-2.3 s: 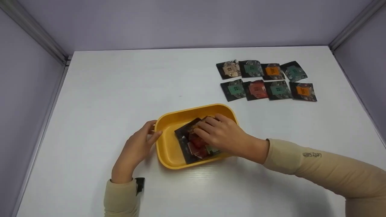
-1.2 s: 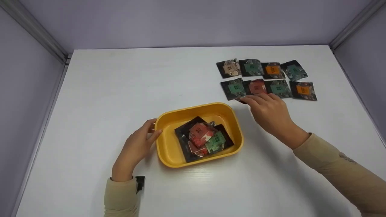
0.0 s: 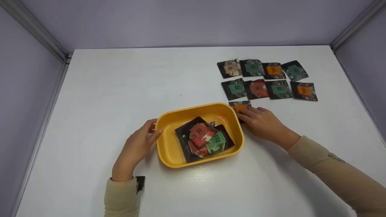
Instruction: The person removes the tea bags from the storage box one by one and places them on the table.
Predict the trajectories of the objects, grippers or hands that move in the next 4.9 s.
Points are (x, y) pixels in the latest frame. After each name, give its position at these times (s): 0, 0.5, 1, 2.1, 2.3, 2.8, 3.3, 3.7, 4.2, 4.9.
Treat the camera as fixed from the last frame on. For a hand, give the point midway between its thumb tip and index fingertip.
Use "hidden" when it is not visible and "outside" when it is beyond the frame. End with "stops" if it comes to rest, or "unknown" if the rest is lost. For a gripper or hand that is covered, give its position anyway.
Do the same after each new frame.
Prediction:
black tea bag with pink label: (200, 133) (200, 133) (200, 133) (200, 133) (200, 133) (197, 132) (197, 131) (197, 132) (199, 133) (218, 130)
right hand: (237, 119) (239, 120) (241, 115) (216, 137) (212, 136) (201, 141) (199, 141) (199, 142) (201, 141) (219, 137)

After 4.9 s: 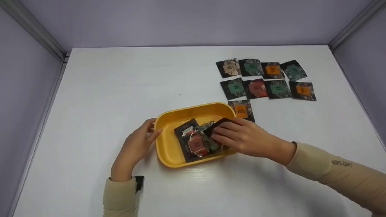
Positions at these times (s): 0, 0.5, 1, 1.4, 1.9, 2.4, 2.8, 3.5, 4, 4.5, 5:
black tea bag with pink label: (217, 130) (233, 124) (250, 110) (259, 105) (260, 105) (262, 108) stops
right hand: (218, 136) (232, 128) (251, 114) (261, 107) (262, 107) (258, 115) (257, 116) (255, 117) (242, 121) (223, 130) (215, 135)

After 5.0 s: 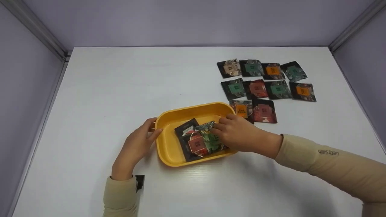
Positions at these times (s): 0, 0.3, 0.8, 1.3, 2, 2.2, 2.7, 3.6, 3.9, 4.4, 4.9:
black tea bag with light green label: (212, 138) (210, 137) (209, 134) (207, 129) (231, 123) (241, 122) (266, 117) (286, 110) stops
right hand: (216, 135) (212, 139) (207, 140) (210, 136) (232, 122) (242, 119) (271, 118) (292, 110) (287, 113) (285, 117) (275, 118)

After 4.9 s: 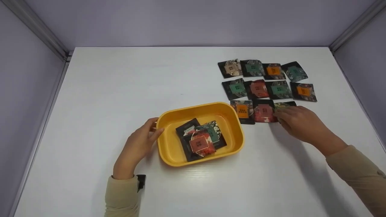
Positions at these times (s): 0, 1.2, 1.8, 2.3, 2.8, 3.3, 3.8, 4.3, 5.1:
black tea bag with muted red label: (200, 144) (200, 144) (198, 145) (195, 144) (204, 143) (221, 134) (257, 121) (286, 115) (310, 110)
right hand: (276, 118) (212, 140) (204, 146) (198, 143) (207, 142) (228, 133) (265, 125) (296, 117) (320, 111)

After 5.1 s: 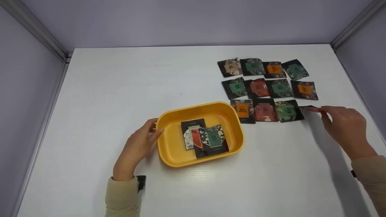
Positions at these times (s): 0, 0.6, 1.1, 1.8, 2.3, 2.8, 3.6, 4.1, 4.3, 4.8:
dark green floral tea bag: (215, 139) (215, 139) (215, 139) (215, 139) (215, 139) (215, 139) (210, 138) (210, 135) (208, 132) (216, 129)
right hand: (321, 110) (313, 114) (314, 117) (289, 115) (254, 121) (221, 130) (210, 142) (209, 138) (209, 133) (219, 127)

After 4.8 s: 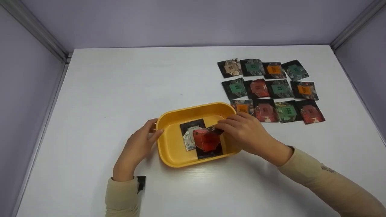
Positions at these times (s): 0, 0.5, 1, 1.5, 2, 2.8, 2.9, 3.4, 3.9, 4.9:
dark green floral tea bag: (216, 129) (241, 124) (255, 124) (250, 134) (248, 136) (250, 133) (251, 132) stops
black tea bag with bright red label: (207, 142) (207, 142) (207, 142) (207, 142) (207, 142) (207, 142) (207, 142) (205, 143) (204, 141) (200, 137)
right hand: (219, 128) (246, 122) (262, 124) (249, 140) (250, 141) (230, 139) (225, 139) (207, 141) (205, 144) (205, 137)

